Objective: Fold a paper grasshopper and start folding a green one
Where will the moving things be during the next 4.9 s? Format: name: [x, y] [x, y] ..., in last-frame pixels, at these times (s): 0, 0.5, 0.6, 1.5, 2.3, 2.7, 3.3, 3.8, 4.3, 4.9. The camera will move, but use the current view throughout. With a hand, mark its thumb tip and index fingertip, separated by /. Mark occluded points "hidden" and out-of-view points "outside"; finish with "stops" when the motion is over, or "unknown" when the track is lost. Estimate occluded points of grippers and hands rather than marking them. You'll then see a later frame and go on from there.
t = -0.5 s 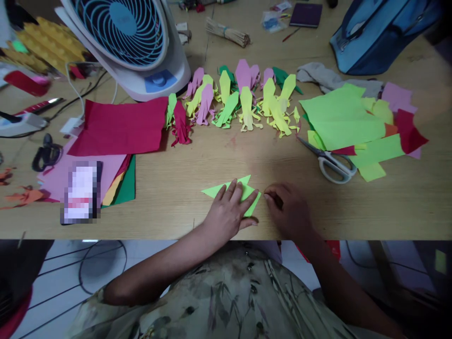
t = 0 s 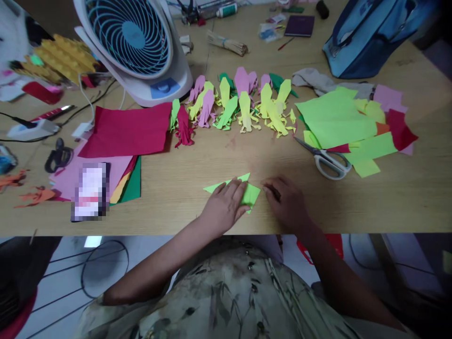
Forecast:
left hand: [251, 210]/[247, 184] [232, 201]/[239, 193] [234, 205]/[239, 197] [242, 209]/[243, 205] [243, 243]/[239, 204] [240, 175]/[238, 162] [242, 176]/[240, 167] [241, 183]/[242, 169] [242, 189]/[247, 187] [242, 193]/[248, 193]
right hand: [266, 188]/[262, 188] [251, 196]/[242, 190] [251, 197]/[244, 190] [262, 196]/[251, 191] [251, 203]/[252, 186] [252, 201]/[251, 186] [261, 197]/[250, 189] stops

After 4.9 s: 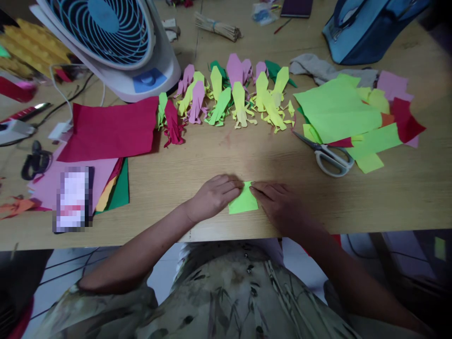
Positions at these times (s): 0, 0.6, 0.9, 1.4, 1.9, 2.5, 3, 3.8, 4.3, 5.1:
left hand: [238, 195]/[245, 195] [233, 204]/[240, 204] [230, 208]/[236, 208] [227, 211]/[237, 208] [228, 213]/[233, 212] [227, 220]/[235, 215] [232, 229]/[240, 212] [245, 244]/[247, 220] stops
right hand: [260, 200]/[249, 191] [261, 201]/[250, 191] [261, 201]/[251, 191] [261, 202]/[250, 191] [262, 202]/[250, 192] [262, 202]/[250, 192] [255, 202]/[247, 188] [250, 210]/[245, 197] [245, 206]/[241, 188] [246, 201]/[241, 188]

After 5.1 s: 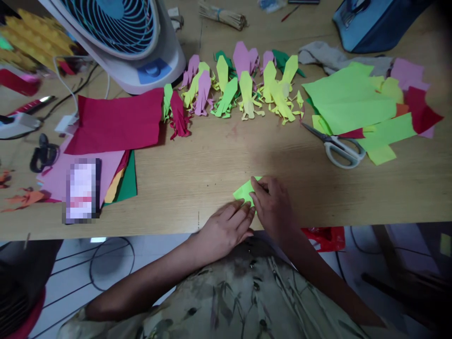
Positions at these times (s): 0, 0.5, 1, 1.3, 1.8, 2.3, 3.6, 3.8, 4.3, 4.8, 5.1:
lime green folded origami paper: [249, 193] [248, 195] [250, 196] [251, 196] [249, 196] [252, 196] [261, 201] [259, 206] [260, 208] [265, 193] [269, 180]
left hand: [254, 235]/[254, 212] [249, 237]/[253, 217] [247, 200]/[252, 182] [241, 201]/[251, 184] [226, 210]/[234, 193] [246, 207]/[250, 183] [257, 194]/[253, 187] [256, 193]/[255, 183] [257, 197]/[256, 193] [264, 177]/[262, 171] [272, 169]/[266, 157]
right hand: [253, 192]/[248, 180] [250, 198]/[250, 179] [248, 199]/[250, 180] [248, 199]/[249, 181] [249, 200]/[250, 181] [248, 199]/[248, 181] [261, 199]/[268, 192] [261, 199]/[268, 194] [261, 200]/[269, 197] [276, 194]/[274, 181] [257, 188]/[254, 189]

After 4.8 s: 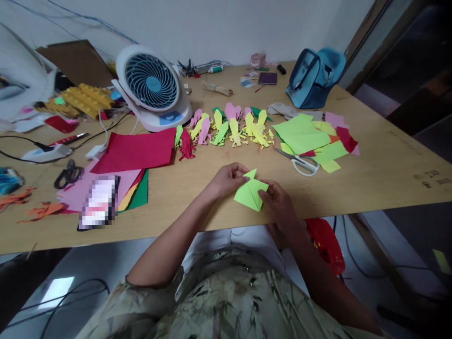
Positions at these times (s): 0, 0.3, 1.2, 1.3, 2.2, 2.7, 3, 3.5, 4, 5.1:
lime green folded origami paper: [251, 192] [253, 181] [252, 176] [248, 179] [241, 176] [247, 170] [244, 181] [238, 201] [237, 205] [232, 203]
left hand: [249, 180]/[247, 176] [253, 171]/[249, 165] [245, 166]/[237, 180] [245, 165]/[236, 179] [231, 156]/[232, 171] [249, 172]/[249, 172] [244, 179]/[244, 175] [232, 193]/[242, 186] [242, 203]/[242, 201] [233, 213]/[237, 204]
right hand: [258, 190]/[257, 185] [245, 189]/[244, 192] [244, 186]/[243, 200] [241, 190]/[241, 202] [244, 188]/[244, 201] [240, 188]/[246, 193] [257, 171]/[255, 162] [246, 190]/[244, 189] [247, 201]/[245, 203] [248, 206]/[244, 205]

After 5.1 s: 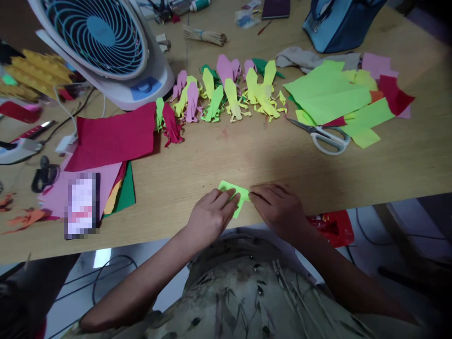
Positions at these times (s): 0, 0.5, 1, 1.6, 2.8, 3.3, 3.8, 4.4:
left hand: [236, 210]/[241, 198] [241, 211]/[244, 193] [229, 208]/[237, 198] [223, 212]/[238, 196] [226, 211]/[239, 194] [227, 211]/[239, 195] [233, 214]/[239, 194] [244, 228]/[240, 193]
right hand: [255, 201]/[249, 200] [251, 199]/[247, 199] [248, 194]/[246, 197] [249, 188]/[250, 192] [250, 187]/[250, 188] [243, 207]/[238, 191] [244, 211]/[241, 188] [245, 212]/[242, 190]

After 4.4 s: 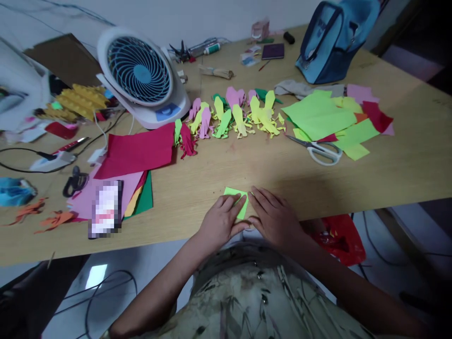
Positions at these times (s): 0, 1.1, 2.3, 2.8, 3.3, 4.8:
lime green folded origami paper: [237, 202] [233, 191] [235, 171] [239, 176] [237, 174] [236, 171]
left hand: [252, 230]/[247, 199] [237, 182]/[233, 184] [229, 160]/[224, 157] [232, 163]/[227, 162] [233, 163]/[228, 157] [228, 161]/[224, 161]
right hand: [251, 217]/[249, 196] [238, 174]/[236, 170] [235, 167]/[239, 163] [231, 170]/[234, 175] [231, 165]/[230, 170] [231, 170]/[232, 174]

